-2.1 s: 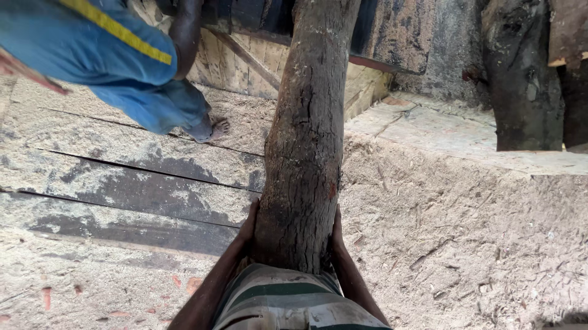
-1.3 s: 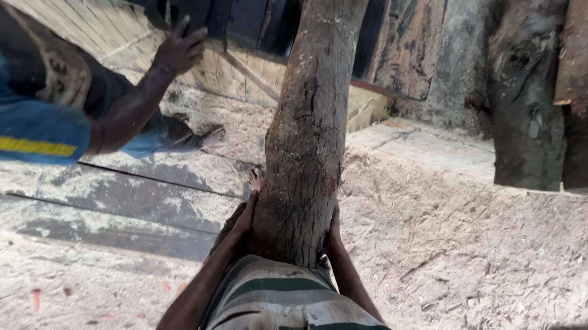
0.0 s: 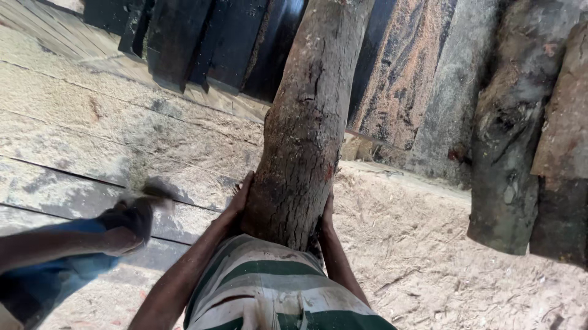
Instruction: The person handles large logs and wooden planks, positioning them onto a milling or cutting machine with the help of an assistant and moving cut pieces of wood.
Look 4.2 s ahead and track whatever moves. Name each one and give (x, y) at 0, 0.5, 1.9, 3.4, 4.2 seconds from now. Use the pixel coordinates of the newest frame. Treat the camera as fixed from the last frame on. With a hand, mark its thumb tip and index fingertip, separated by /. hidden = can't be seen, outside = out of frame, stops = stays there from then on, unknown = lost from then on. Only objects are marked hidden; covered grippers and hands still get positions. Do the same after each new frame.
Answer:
large bark-covered log: (305, 128) (305, 111) outside outside outside
left hand: (248, 174)/(256, 174) (253, 154)/(269, 165) (251, 62)/(252, 78) outside/(245, 2) (179, 111)/(202, 111)
right hand: (332, 190)/(315, 185) (337, 170)/(319, 165) (327, 60)/(348, 56) (306, 1)/outside outside

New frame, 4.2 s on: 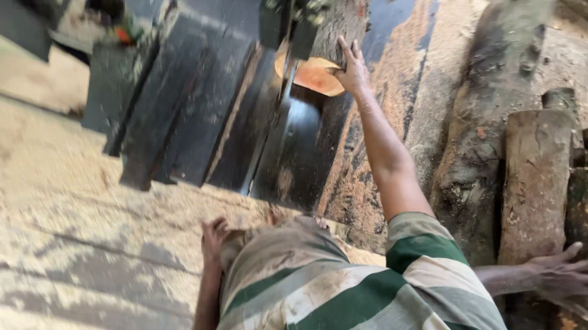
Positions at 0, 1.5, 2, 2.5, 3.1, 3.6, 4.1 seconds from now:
large bark-covered log: (326, 50) outside stops
long thin bark slab: hidden (343, 184) (347, 253) (302, 290) (265, 319) (231, 304) (218, 274)
left hand: (202, 226)/(223, 220) (253, 305)/(247, 294) (294, 292)/(289, 282) outside outside outside outside
right hand: (331, 76)/(343, 41) (325, 230)/(349, 221) outside/(337, 320) outside outside outside/(231, 321) (208, 275)/(237, 261)

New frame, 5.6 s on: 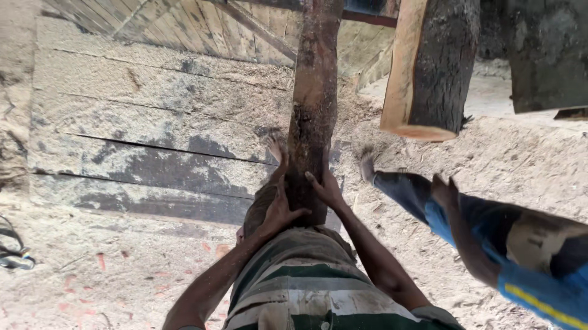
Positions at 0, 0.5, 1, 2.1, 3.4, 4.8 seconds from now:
long thin bark slab: (314, 105) (312, 89) (320, 27) outside outside (307, 70)
long black guide bar: (192, 13) (192, 13) (192, 13) (192, 13) (252, 22) outside
left hand: (309, 212)/(280, 175) (307, 195)/(279, 158) (313, 143)/(292, 105) (286, 87)/(273, 74) (274, 103)/(245, 93) (272, 169)/(278, 177)
right hand: (307, 174)/(329, 148) (308, 157)/(327, 135) (314, 99)/(332, 75) (333, 29)/outside (278, 61)/(274, 56) (295, 120)/(314, 101)

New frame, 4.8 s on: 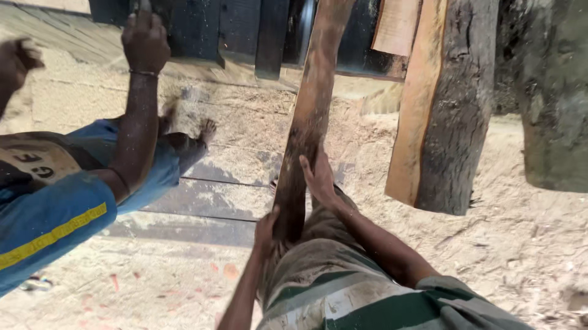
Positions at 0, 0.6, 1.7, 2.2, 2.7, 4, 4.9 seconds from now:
long thin bark slab: (311, 115) (299, 57) outside outside stops
short half-round wood piece: (397, 26) (397, 26) (397, 26) (397, 26) (397, 26) (291, 58) outside
left hand: (276, 206)/(282, 212) (275, 148)/(280, 161) (299, 10)/outside (256, 105)/(251, 105) (262, 147)/(258, 150) (286, 112)/(290, 115) (264, 98)/(267, 108)
right hand: (300, 160)/(319, 139) (291, 93)/(315, 66) (321, 30)/(322, 26) outside unknown

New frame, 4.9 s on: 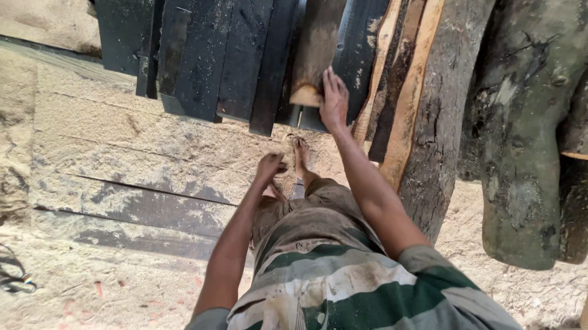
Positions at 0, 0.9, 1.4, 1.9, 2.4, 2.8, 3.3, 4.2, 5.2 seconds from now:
long thin bark slab: (390, 78) (390, 78) (390, 78) (405, 31) (379, 87) (356, 108) (385, 97) (422, 187) outside
short half-round wood piece: (315, 53) outside outside outside outside outside (346, 58) (374, 195) (449, 316)
left hand: (281, 155)/(282, 162) (255, 192)/(252, 196) (257, 181)/(251, 183) (289, 161)/(284, 160) (322, 152)/(324, 162) (330, 178)/(321, 178) (331, 177)/(310, 167) (303, 223)/(299, 205) (375, 291)/(395, 266)
right hand: (320, 97)/(329, 71) (340, 102)/(381, 98) (341, 104)/(366, 98) (344, 106)/(367, 95) (326, 141)/(327, 131) (337, 121)/(361, 111) (323, 75)/(356, 62) (334, 199)/(352, 182) (439, 305)/(431, 290)

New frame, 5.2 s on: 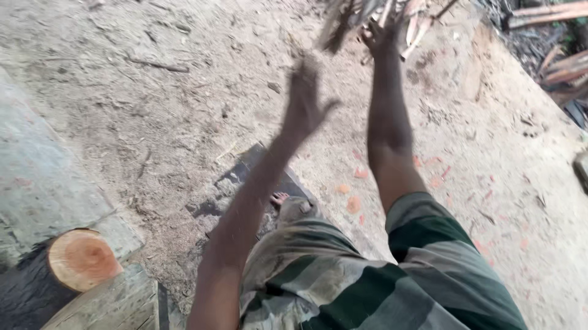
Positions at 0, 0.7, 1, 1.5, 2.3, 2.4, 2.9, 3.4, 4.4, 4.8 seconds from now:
large bark-covered log: (51, 280) (51, 280) (51, 280) outside outside outside outside outside outside (156, 64)
long black guide bar: outside outside outside (8, 87) (48, 157) (31, 176) (46, 196) stops
left hand: (341, 108)/(315, 72) (184, 137)/(176, 140) (202, 143)/(202, 149) (104, 129)/(122, 133) (164, 176)/(158, 197) (142, 191)/(138, 211) (85, 94)/(52, 120) outside (226, 49)/(242, 50) (196, 140)/(217, 114)
right hand: (393, 16)/(379, 18) (326, 61)/(321, 63) outside outside outside outside outside outside unknown

